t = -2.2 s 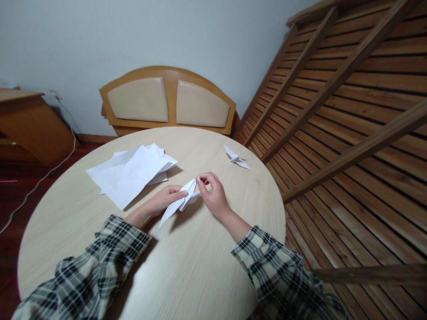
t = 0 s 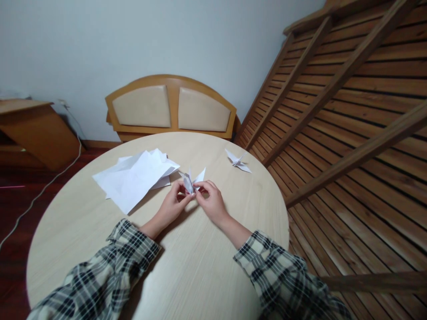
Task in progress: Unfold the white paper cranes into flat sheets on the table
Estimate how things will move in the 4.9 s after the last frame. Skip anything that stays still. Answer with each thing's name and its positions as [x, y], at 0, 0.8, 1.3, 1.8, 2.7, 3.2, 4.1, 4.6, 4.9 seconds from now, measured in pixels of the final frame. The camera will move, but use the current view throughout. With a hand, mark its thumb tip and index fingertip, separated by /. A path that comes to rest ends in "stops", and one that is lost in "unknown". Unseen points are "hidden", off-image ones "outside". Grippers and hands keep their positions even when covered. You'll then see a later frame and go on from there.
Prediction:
left hand: [195, 194]/[191, 189] [189, 190]/[192, 188] [189, 189]/[192, 191] [190, 191]/[193, 191] [190, 191]/[189, 192] [191, 190]/[188, 199] [188, 187]/[181, 186] [191, 189]/[190, 190] [191, 189]/[191, 191]
right hand: [197, 192]/[192, 187] [194, 192]/[198, 178] [190, 195]/[191, 182] [191, 195]/[193, 184] [193, 189]/[195, 188] stops

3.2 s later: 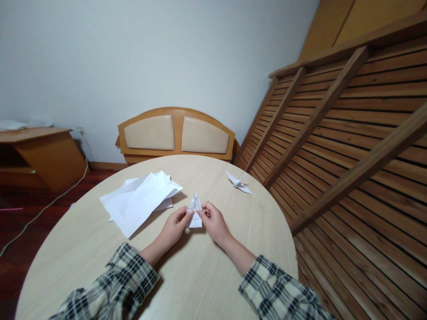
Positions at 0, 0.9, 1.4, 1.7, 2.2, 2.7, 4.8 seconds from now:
left hand: [194, 212]/[190, 221] [191, 208]/[184, 208] [194, 210]/[192, 212] [194, 211]/[193, 213] [192, 209]/[190, 215] [191, 209]/[190, 217] [186, 203]/[190, 208]

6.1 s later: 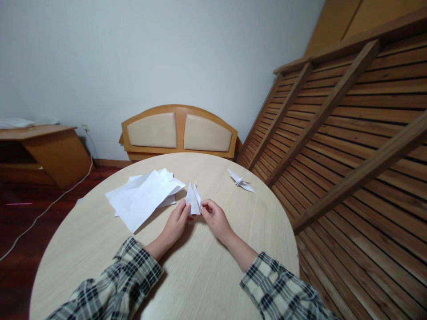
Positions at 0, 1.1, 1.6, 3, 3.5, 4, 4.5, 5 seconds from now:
white paper crane: [193, 201] [195, 208] [193, 209] [196, 210] [193, 210] stops
left hand: [192, 205]/[192, 212] [197, 210]/[196, 207] [193, 205]/[191, 203] [195, 209]/[197, 208] [194, 210]/[196, 207] [194, 206]/[195, 207] [193, 205]/[189, 201] [193, 205]/[195, 207]
right hand: [199, 207]/[198, 209] [204, 207]/[197, 209] [197, 211]/[203, 196] [201, 209]/[197, 204] [202, 211]/[195, 208] [202, 209]/[198, 206] [199, 210]/[197, 205] [198, 210]/[192, 203]

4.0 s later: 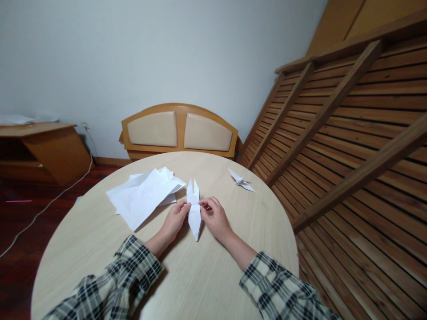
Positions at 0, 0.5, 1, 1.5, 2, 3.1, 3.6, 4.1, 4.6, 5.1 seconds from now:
white paper crane: [194, 208] [195, 210] [193, 211] [195, 211] [196, 213] [195, 218] [189, 223] [192, 222] [194, 212] [195, 211]
right hand: [202, 208]/[198, 205] [200, 209]/[197, 204] [199, 209]/[193, 202] [199, 208]/[198, 204] [199, 210]/[196, 205] [199, 211]/[195, 207] [194, 216]/[193, 212] [196, 212]/[196, 212] [199, 209]/[201, 205] [200, 208]/[198, 201]

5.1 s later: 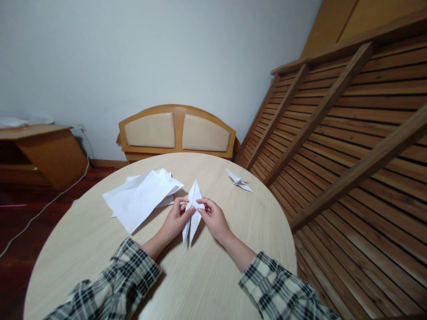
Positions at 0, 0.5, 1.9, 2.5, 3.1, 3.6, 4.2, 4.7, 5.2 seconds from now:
left hand: [194, 208]/[189, 203] [190, 205]/[189, 203] [190, 204]/[191, 206] [187, 201]/[187, 208] [194, 214]/[194, 209] [192, 204]/[196, 209] [193, 207]/[194, 206] [195, 207]/[192, 205] [196, 210]/[194, 204]
right hand: [198, 209]/[196, 202] [200, 209]/[197, 200] [193, 209]/[191, 206] [196, 208]/[194, 203] [197, 211]/[195, 202] [194, 214]/[189, 207] [196, 212]/[198, 214] [197, 211]/[195, 209] [201, 206]/[195, 202]

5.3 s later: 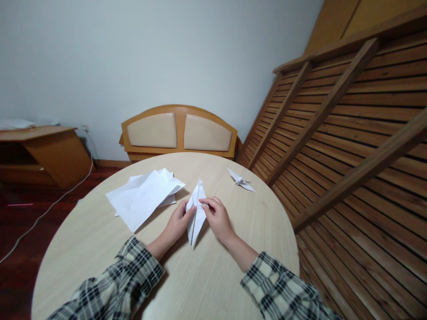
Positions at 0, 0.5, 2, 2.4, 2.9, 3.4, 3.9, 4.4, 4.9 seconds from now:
white paper crane: [196, 213] [195, 214] [195, 211] [197, 212] [198, 214] [192, 210] [195, 212] [207, 199] [202, 201]
left hand: [195, 207]/[196, 202] [189, 204]/[191, 195] [191, 203]/[189, 206] [192, 205]/[192, 209] [194, 204]/[191, 212] [186, 199]/[185, 204] [185, 199]/[185, 204] [208, 228]/[195, 193] [192, 208]/[187, 193]
right hand: [203, 205]/[198, 201] [203, 205]/[202, 195] [203, 204]/[203, 206] [205, 201]/[204, 204] [205, 201]/[203, 204] [201, 204]/[198, 212] [201, 204]/[206, 216] [217, 195]/[213, 200] [213, 198]/[209, 202]

